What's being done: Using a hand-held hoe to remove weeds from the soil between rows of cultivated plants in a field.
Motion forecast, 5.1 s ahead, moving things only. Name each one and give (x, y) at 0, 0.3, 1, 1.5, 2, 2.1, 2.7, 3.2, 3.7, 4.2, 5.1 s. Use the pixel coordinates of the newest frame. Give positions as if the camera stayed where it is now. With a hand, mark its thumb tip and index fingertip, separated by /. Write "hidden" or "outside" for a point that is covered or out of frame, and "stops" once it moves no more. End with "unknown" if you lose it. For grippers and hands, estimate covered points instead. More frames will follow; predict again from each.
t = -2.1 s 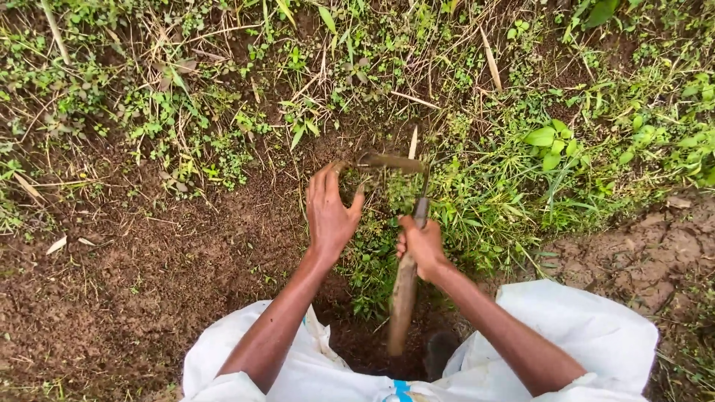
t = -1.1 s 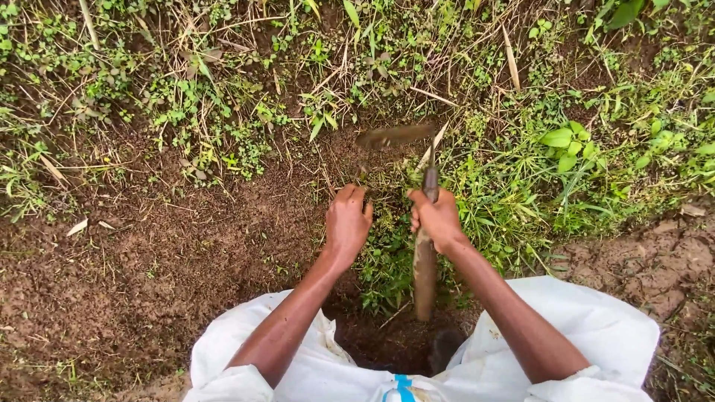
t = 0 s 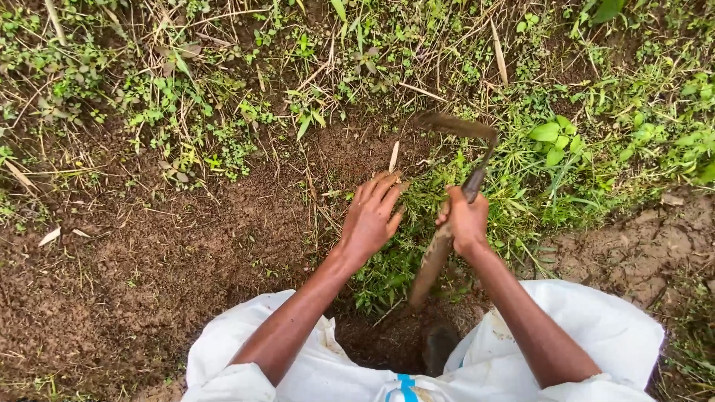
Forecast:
wooden-handled hand hoe: (467, 195) (431, 241) (425, 239) (417, 217) (418, 235) (419, 242) (425, 234) (429, 212) (420, 211) (425, 240) (438, 266)
left hand: (399, 210)/(407, 185) (390, 199)/(386, 176) (350, 238)/(332, 208) (334, 237)/(334, 213) (340, 238)/(340, 217) (348, 243)/(346, 227) (365, 246)/(343, 219) (365, 239)/(357, 226) (366, 240)/(361, 228) (363, 258)/(363, 249) (374, 272)/(366, 262)
right hand: (446, 195)/(439, 204) (418, 236)/(414, 249) (414, 240)/(412, 250) (407, 228)/(408, 229) (408, 237)/(407, 243) (410, 249)/(409, 256) (411, 234)/(414, 244) (415, 212)/(414, 224) (404, 212)/(401, 221) (411, 247)/(409, 258) (425, 271)/(430, 280)

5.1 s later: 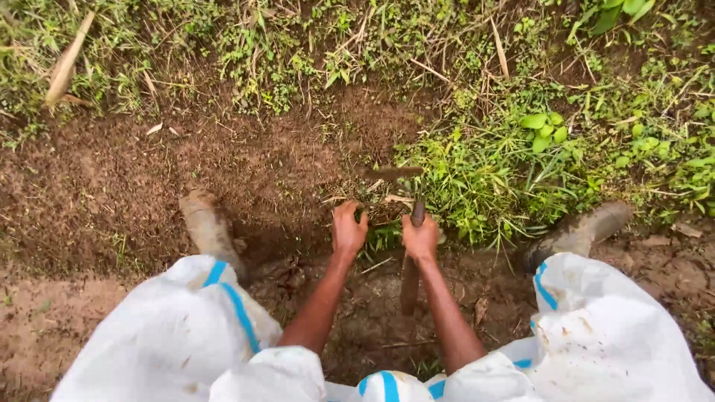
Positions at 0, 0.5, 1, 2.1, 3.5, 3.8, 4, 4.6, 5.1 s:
wooden-handled hand hoe: (417, 220) (407, 232) (411, 241) (423, 232) (411, 247) (424, 185) (413, 206) (399, 234) (403, 235)
left hand: (365, 216)/(361, 208) (358, 215)/(344, 201) (356, 230)/(350, 222) (365, 234)/(353, 230) (353, 234)/(341, 224) (364, 223)/(359, 209) (362, 221)/(355, 210) (355, 216)/(349, 213) (350, 218)/(332, 213)
right hand: (405, 222)/(408, 230) (398, 229)/(397, 233) (401, 239)/(401, 244) (414, 231)/(414, 235) (400, 243)/(401, 247) (409, 179)/(405, 186) (405, 206)/(401, 211) (389, 229)/(387, 235) (392, 233)/(392, 237)

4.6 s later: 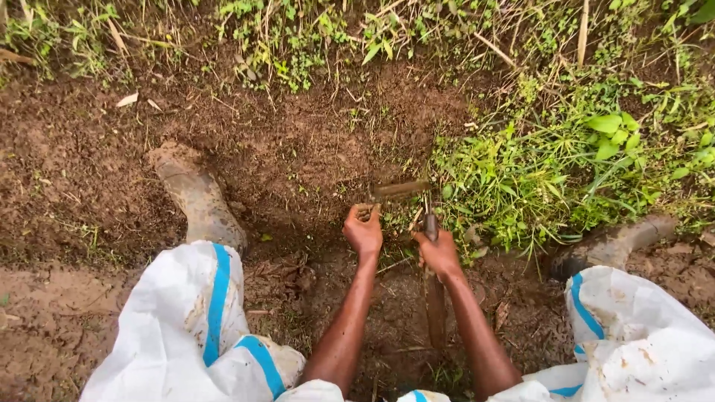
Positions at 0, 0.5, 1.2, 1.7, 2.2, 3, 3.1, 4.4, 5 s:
wooden-handled hand hoe: (431, 237) (433, 236) (427, 219) (410, 222) (417, 147) (415, 195) (424, 209) (507, 202) (513, 186)
left hand: (374, 207)/(368, 202) (373, 212)/(350, 204) (340, 189)/(333, 183) (355, 210)/(351, 205) (364, 210)/(359, 198) (365, 212)/(356, 203) (370, 215)/(359, 204) (449, 156)/(447, 136) (442, 160)/(431, 149)
right hand: (420, 230)/(417, 236) (420, 232)/(420, 237) (416, 222)/(417, 226) (399, 223)/(402, 226) (408, 132)/(407, 154) (403, 179)/(400, 197) (412, 194)/(410, 210) (500, 188)/(490, 197) (502, 173)/(490, 183)

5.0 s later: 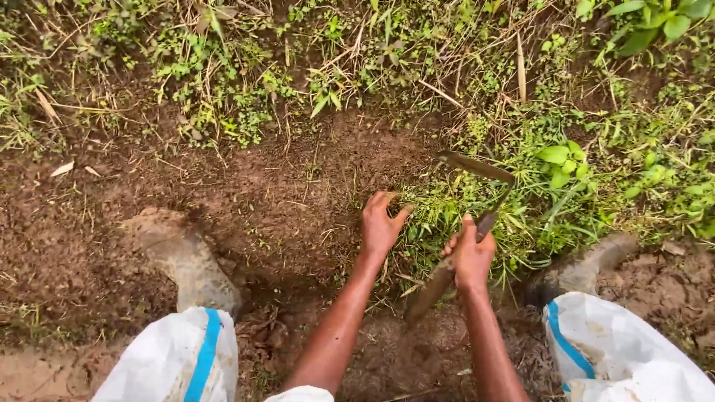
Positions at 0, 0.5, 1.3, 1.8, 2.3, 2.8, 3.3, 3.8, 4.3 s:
wooden-handled hand hoe: (478, 232) (472, 236) (453, 258) (449, 262) (454, 259) (469, 255) (454, 253) (442, 244) (434, 275)
left hand: (407, 209)/(395, 198) (401, 208)/(399, 202) (400, 211)/(400, 203) (400, 220)/(400, 206) (415, 225)/(412, 213) (407, 226)/(406, 214) (404, 227)/(401, 212) (402, 229)/(400, 212) (399, 249)/(400, 239)
right hand: (466, 221)/(456, 230) (455, 227)/(448, 232) (445, 253)/(442, 254) (441, 252)/(437, 254) (444, 251)/(441, 257) (455, 247)/(452, 248) (442, 245)/(437, 248) (431, 240)/(427, 242) (428, 268)/(424, 273)

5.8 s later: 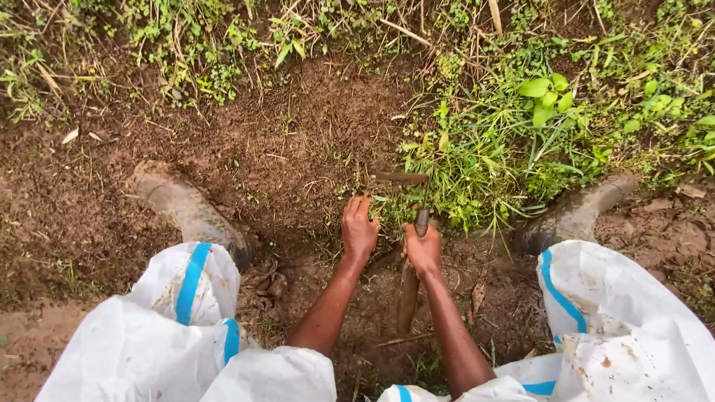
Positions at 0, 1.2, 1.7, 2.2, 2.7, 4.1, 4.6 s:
wooden-handled hand hoe: (420, 231) (415, 205) (412, 214) (416, 236) (400, 158) (415, 198) (497, 223)
left hand: (374, 211)/(370, 198) (366, 186)/(357, 174) (367, 191)/(364, 184) (392, 235)/(387, 224) (346, 185)/(338, 180) (336, 186)/(325, 173) (401, 184)/(398, 170)
right hand: (410, 225)/(408, 229) (406, 204)/(404, 207) (401, 206)/(396, 211) (400, 230)/(400, 234) (386, 153)/(387, 162) (403, 199)/(402, 206) (481, 216)/(481, 223)

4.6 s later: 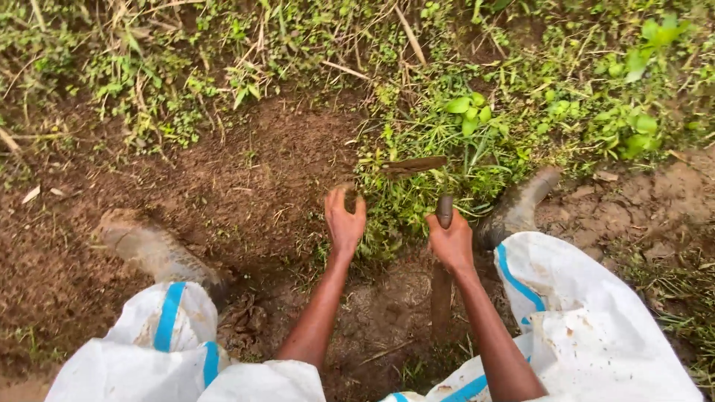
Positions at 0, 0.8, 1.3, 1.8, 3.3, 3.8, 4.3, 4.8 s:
wooden-handled hand hoe: (445, 221) (446, 205) (421, 217) (438, 213) (407, 242) (441, 201) (423, 210) (422, 219)
left hand: (359, 200)/(355, 188) (377, 192)/(375, 180) (372, 198)/(372, 187) (374, 200)/(372, 187) (366, 206)/(370, 195) (357, 210)/(361, 192) (350, 211)/(355, 199) (349, 214)/(354, 201)
right hand: (431, 217)/(432, 224) (435, 197)/(433, 206) (419, 210)/(420, 214) (426, 208)/(429, 211) (401, 235)/(400, 239) (430, 192)/(428, 197) (410, 206)/(409, 209) (407, 217)/(404, 219)

